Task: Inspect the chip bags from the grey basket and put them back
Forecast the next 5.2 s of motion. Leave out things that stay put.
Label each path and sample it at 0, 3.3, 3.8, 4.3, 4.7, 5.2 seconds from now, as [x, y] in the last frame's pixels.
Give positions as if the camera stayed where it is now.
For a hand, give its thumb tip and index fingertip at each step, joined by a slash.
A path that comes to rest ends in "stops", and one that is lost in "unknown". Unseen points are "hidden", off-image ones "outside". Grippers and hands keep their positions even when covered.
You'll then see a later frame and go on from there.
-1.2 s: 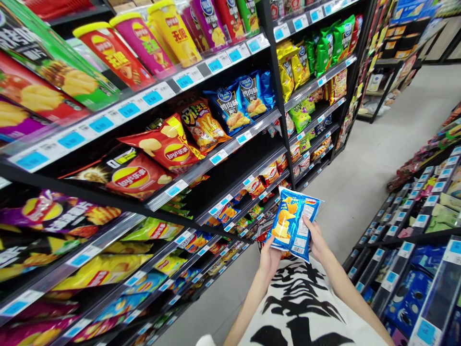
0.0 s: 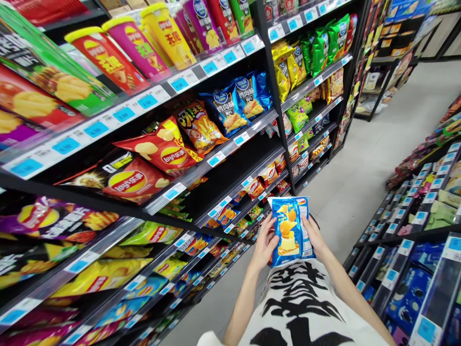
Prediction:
blue chip bag: [290, 229] [278, 232] [278, 229] [273, 219] [272, 223] [278, 214]
left hand: [277, 235]/[275, 219] [278, 245]/[265, 228] [277, 244]/[264, 225] [270, 224]/[261, 213] [256, 223]/[260, 215] [258, 229]/[253, 218]

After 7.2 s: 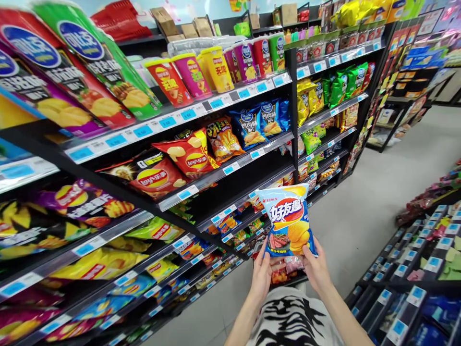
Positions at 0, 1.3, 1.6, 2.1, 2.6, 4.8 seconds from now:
blue chip bag: [287, 220] [288, 220] [288, 220] [288, 221] [287, 221] [248, 242]
left hand: [268, 250]/[268, 235] [270, 248]/[269, 233] [270, 248]/[268, 233] [270, 248]/[268, 234] [269, 248]/[268, 234] [248, 256]/[256, 249]
right hand: [303, 244]/[303, 234] [304, 243]/[304, 232] [304, 242]/[304, 232] [303, 242]/[303, 233] [303, 242]/[302, 232] [269, 281]/[270, 261]

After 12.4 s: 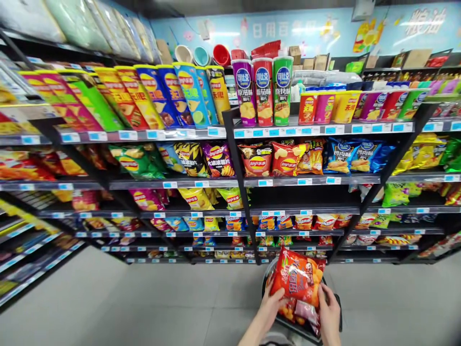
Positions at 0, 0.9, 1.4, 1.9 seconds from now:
red-orange chip bag: [297, 278] [305, 286] [312, 283] [313, 276]
left hand: [281, 287]/[281, 275] [300, 292]/[295, 276] [301, 286]/[299, 278] [300, 283]/[295, 274]
right hand: [320, 284]/[318, 284] [340, 285]/[337, 289] [334, 286]/[329, 280] unknown

